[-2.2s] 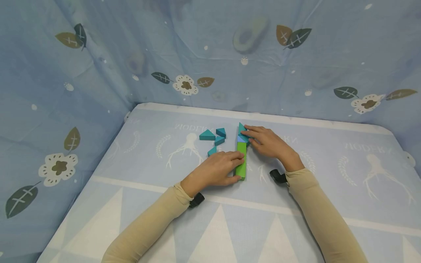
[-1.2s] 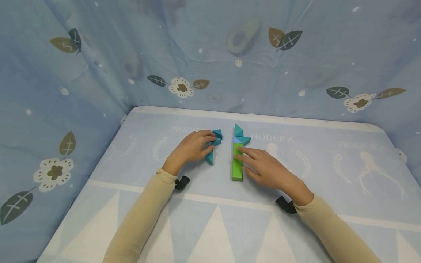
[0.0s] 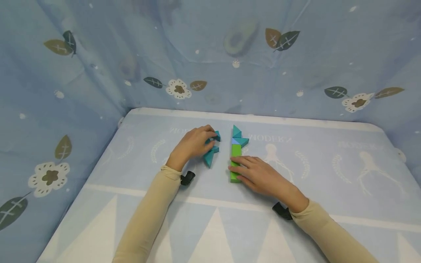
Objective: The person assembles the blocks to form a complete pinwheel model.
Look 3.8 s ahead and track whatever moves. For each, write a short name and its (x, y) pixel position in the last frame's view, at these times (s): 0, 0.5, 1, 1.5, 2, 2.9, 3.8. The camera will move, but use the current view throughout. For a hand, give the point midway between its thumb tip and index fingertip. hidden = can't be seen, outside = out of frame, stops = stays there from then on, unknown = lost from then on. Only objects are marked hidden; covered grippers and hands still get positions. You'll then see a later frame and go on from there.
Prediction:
small teal triangle block: (218, 136) (218, 136) (222, 136) (226, 136) (228, 135) stops
left hand: (215, 140) (216, 141) (219, 142) (224, 142) (227, 143) stops

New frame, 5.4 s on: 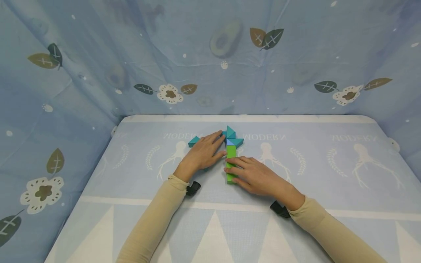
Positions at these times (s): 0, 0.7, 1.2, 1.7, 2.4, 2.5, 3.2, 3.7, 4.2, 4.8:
large teal triangle block: (194, 141) (194, 141) (194, 141) (195, 141) (197, 142) (197, 142) (198, 142) (203, 140) (208, 140) (210, 140)

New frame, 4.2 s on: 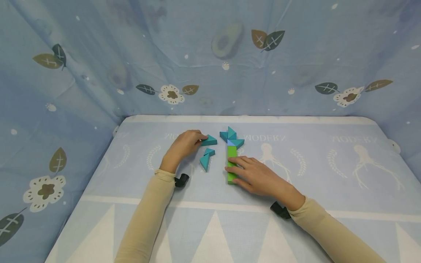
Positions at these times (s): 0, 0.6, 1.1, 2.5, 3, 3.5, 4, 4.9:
large teal triangle block: (209, 140) (211, 140) (214, 139) (220, 138) stops
left hand: (202, 140) (203, 140) (206, 143) (215, 143) stops

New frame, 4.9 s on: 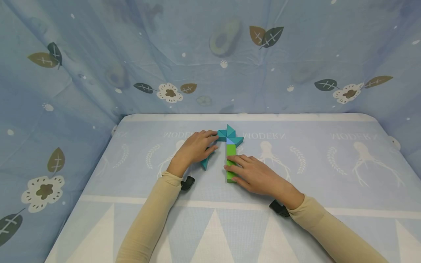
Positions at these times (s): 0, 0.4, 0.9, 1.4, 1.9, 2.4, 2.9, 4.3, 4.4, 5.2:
small teal triangle block: (210, 151) (210, 151) (210, 151) (211, 151) (212, 148) (210, 148) (211, 147) (217, 145) stops
left hand: (217, 143) (210, 138) (208, 145) (209, 149) (209, 146) (207, 146) (207, 148) (214, 147) stops

